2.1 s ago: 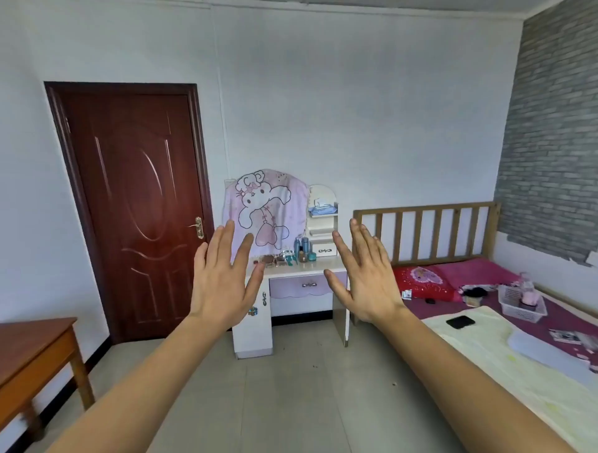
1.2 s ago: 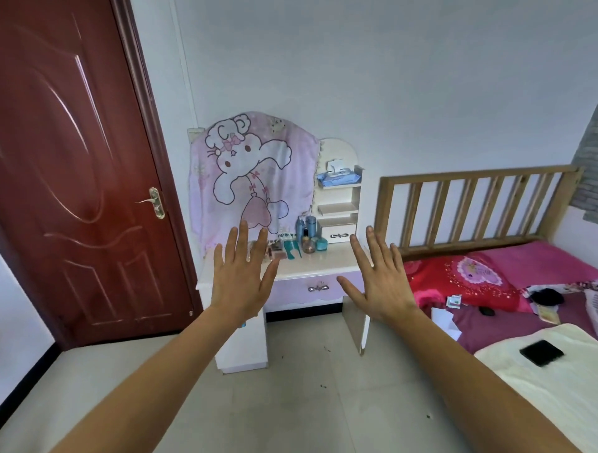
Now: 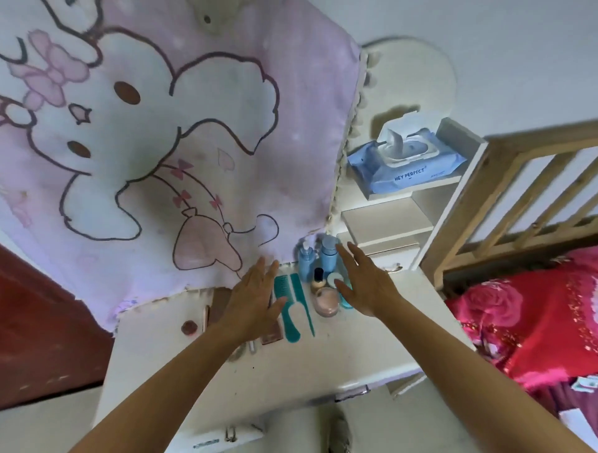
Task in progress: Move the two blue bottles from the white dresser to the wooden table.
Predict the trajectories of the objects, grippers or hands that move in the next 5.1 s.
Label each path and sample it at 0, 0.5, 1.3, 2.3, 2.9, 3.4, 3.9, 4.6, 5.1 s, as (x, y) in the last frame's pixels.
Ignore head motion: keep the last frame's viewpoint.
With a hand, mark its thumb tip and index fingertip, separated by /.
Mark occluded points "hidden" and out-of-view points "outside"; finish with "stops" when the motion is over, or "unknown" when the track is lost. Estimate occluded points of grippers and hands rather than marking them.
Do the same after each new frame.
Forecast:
blue pump bottle: (306, 262) (306, 262) (272, 261) hidden hidden hidden hidden hidden hidden
blue bottle with flat cap: (328, 254) (328, 254) (312, 245) hidden hidden hidden hidden hidden hidden
left hand: (286, 294)/(274, 259) (307, 266)/(296, 253) (282, 269)/(272, 253) unknown
right hand: (334, 278)/(340, 241) (321, 252)/(335, 229) (303, 248)/(314, 229) unknown

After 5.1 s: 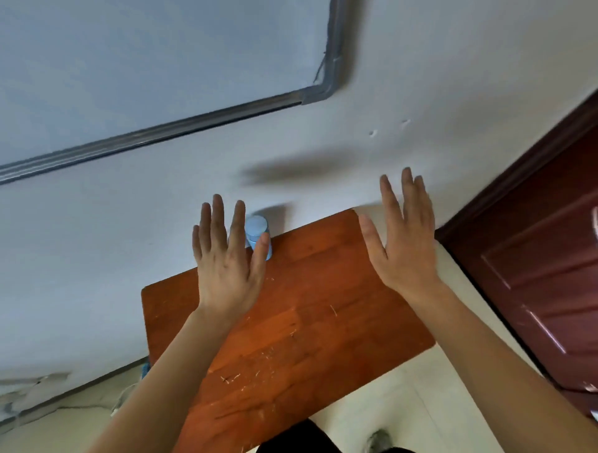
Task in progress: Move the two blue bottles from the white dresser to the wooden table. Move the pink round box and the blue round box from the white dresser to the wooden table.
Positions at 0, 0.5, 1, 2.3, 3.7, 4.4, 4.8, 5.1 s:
left hand: (263, 237)/(240, 204) outside unknown
right hand: (365, 216)/(387, 175) outside unknown

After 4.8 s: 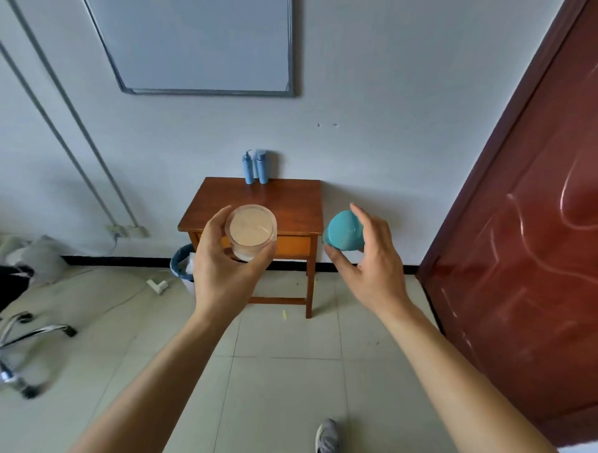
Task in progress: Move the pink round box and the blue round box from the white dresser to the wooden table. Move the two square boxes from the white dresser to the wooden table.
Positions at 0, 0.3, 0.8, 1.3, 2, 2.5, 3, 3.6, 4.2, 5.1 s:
pink round powder box: (251, 230) (251, 181) (239, 153) (233, 163) (237, 177) stops
teal-blue round jar: (345, 232) (313, 188) (283, 159) (276, 167) (275, 178) stops
left hand: (276, 244)/(233, 206) (268, 186)/(240, 164) (252, 154)/(231, 142) (241, 161)/(229, 156) (240, 177)/(231, 170) (263, 130)/(263, 123) (407, 162)/(422, 150) outside outside outside
right hand: (329, 245)/(355, 204) (302, 195)/(318, 166) (276, 162)/(285, 143) (268, 165)/(279, 155) (266, 177)/(278, 169) (299, 140)/(309, 133) (451, 217)/(486, 213) outside unknown

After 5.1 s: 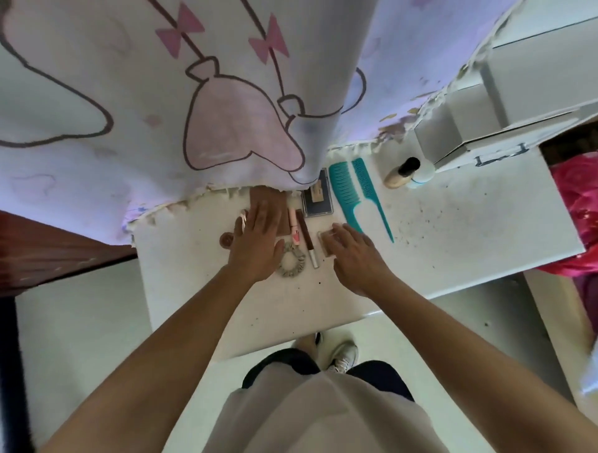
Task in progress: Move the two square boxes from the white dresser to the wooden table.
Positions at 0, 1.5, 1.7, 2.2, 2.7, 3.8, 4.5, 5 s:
pink-brown rectangular makeup box: (269, 207) (215, 281) (144, 418) outside hidden outside outside outside
small clear square blush box: (330, 242) (324, 269) (264, 347) outside outside outside outside outside
left hand: (282, 241)/(274, 207) (252, 324)/(214, 283) (199, 452)/(132, 441) unknown
right hand: (338, 258)/(325, 229) (324, 290)/(320, 250) (272, 365)/(256, 323) outside outside outside outside outside

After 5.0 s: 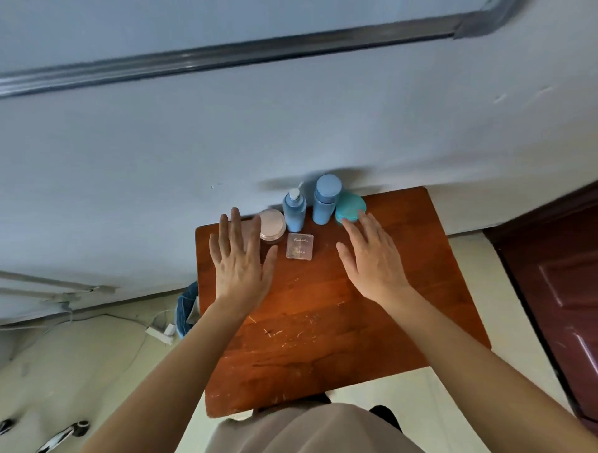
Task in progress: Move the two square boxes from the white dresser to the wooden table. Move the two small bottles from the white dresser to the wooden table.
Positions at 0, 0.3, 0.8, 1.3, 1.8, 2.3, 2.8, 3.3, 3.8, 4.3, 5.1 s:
left hand: (274, 246)/(255, 214) (427, 238)/(415, 181) unknown
right hand: (343, 242)/(349, 217) (564, 293)/outside unknown

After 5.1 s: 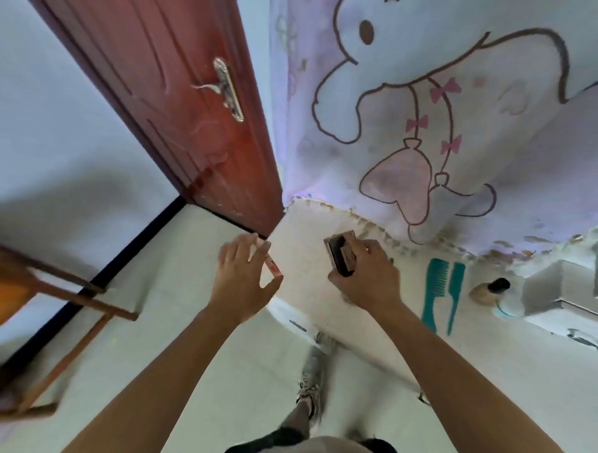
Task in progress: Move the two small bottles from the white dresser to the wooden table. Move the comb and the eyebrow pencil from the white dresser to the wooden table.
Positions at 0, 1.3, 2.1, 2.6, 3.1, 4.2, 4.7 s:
black rectangular cosmetic case: (342, 253) outside outside outside outside hidden hidden
small pink lip gloss tube: (269, 261) outside outside outside outside hidden hidden
left hand: (277, 280)/(265, 249) outside outside outside outside outside outside
right hand: (331, 274)/(344, 235) outside outside outside outside outside outside

